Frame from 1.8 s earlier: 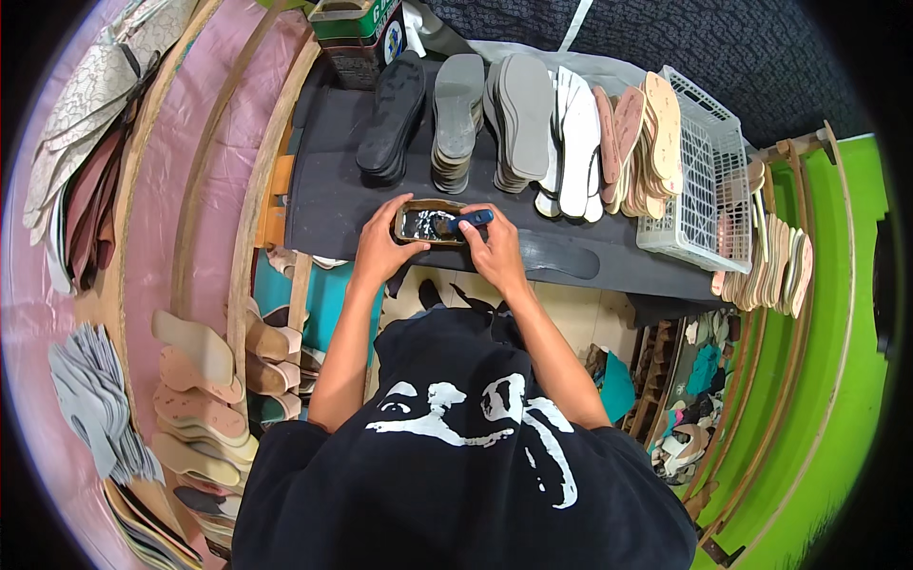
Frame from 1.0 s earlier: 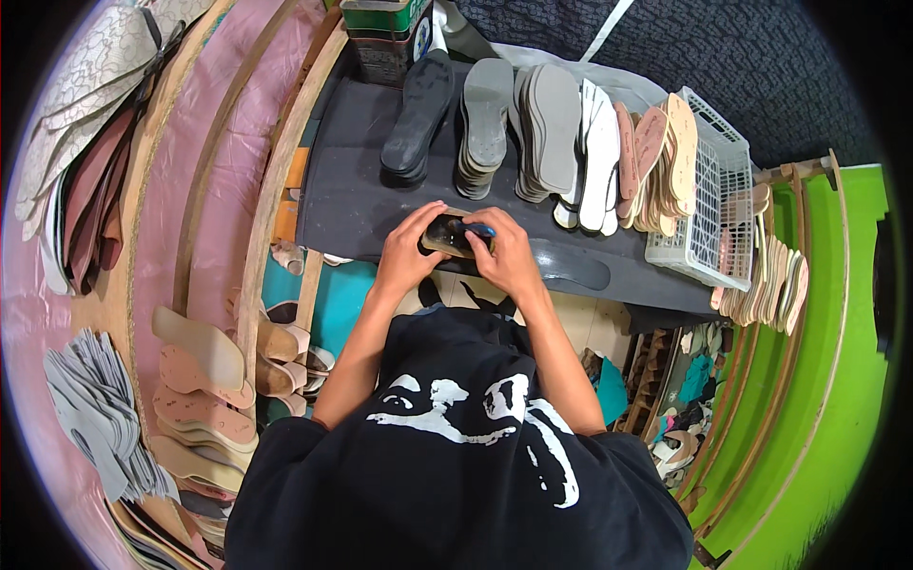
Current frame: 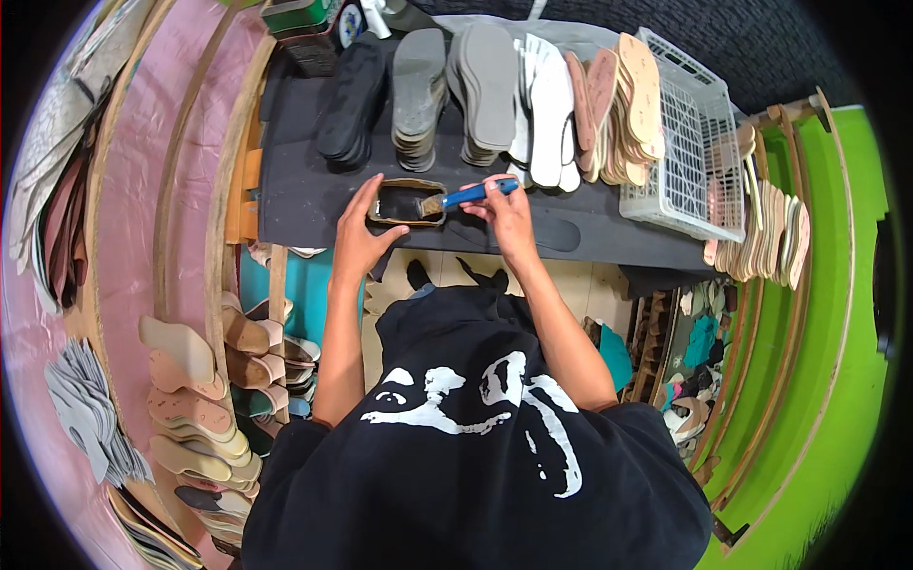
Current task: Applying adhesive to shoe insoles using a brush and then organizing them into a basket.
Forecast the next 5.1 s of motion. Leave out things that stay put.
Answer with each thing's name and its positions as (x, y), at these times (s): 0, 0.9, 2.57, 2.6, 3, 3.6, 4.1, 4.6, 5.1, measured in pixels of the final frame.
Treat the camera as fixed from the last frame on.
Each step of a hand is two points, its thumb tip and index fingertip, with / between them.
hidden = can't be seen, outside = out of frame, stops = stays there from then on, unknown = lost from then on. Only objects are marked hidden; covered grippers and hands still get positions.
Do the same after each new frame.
blue-handled brush: (468, 195) (550, 220) (608, 227) (606, 228) (618, 229) (617, 228) (612, 242) (559, 259) (559, 252)
left hand: (402, 230)/(380, 174) (475, 254)/(476, 217) (480, 254)/(479, 236) stops
right hand: (489, 180)/(484, 181) (541, 217)/(543, 221) (597, 217)/(601, 220) (593, 218)/(597, 221) (607, 221)/(611, 225) (607, 223)/(612, 222) (599, 236)/(602, 233) (553, 248)/(559, 243) (553, 247)/(558, 240)

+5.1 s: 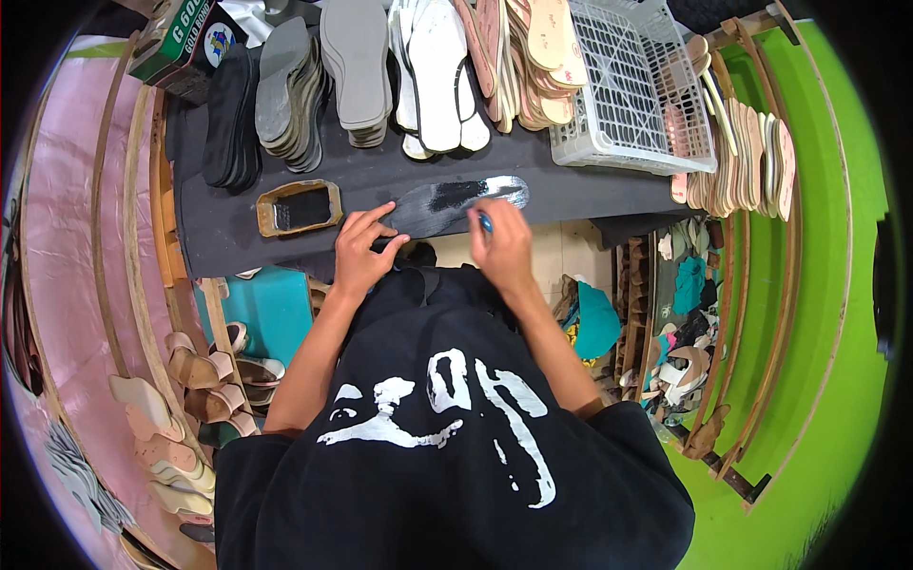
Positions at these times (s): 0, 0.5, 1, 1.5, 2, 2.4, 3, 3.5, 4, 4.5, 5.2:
blue-handled brush: (484, 221) (520, 199) (549, 175) (539, 185) (521, 196) (474, 231) (486, 213) (483, 210) (473, 201) (451, 238) (447, 209)
left hand: (403, 239)/(391, 232) (421, 232)/(406, 230) (402, 244)/(398, 230) (400, 234)/(398, 225) stops
right hand: (477, 216)/(478, 208) (515, 194)/(519, 185) (533, 173)/(538, 172) (522, 180)/(523, 182) (505, 191)/(508, 192) (463, 224)/(467, 220) (466, 213)/(469, 212) (465, 210)/(469, 207) (455, 205)/(458, 202) (437, 232)/(441, 226) (430, 217)/(435, 207)

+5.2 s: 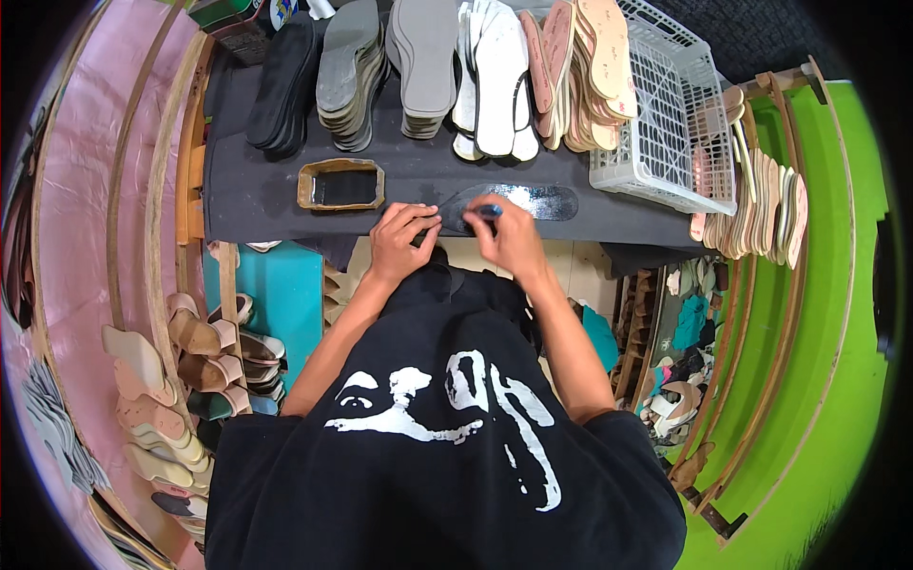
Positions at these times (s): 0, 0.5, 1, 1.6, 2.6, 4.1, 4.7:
blue-handled brush: (486, 212) (481, 224) (468, 221) (481, 208) (477, 200) (454, 203) (464, 212)
left hand: (436, 225)/(436, 220) (436, 224)/(438, 218) (437, 222)/(436, 214) (432, 222)/(430, 208) (430, 222)/(431, 212) (420, 225)/(419, 207) (421, 223)/(421, 209)
right hand: (469, 217)/(475, 208) (466, 226)/(470, 222) (456, 219)/(463, 211) (466, 210)/(471, 209) (459, 206)/(465, 198) (438, 213)/(445, 208) (451, 213)/(456, 209)

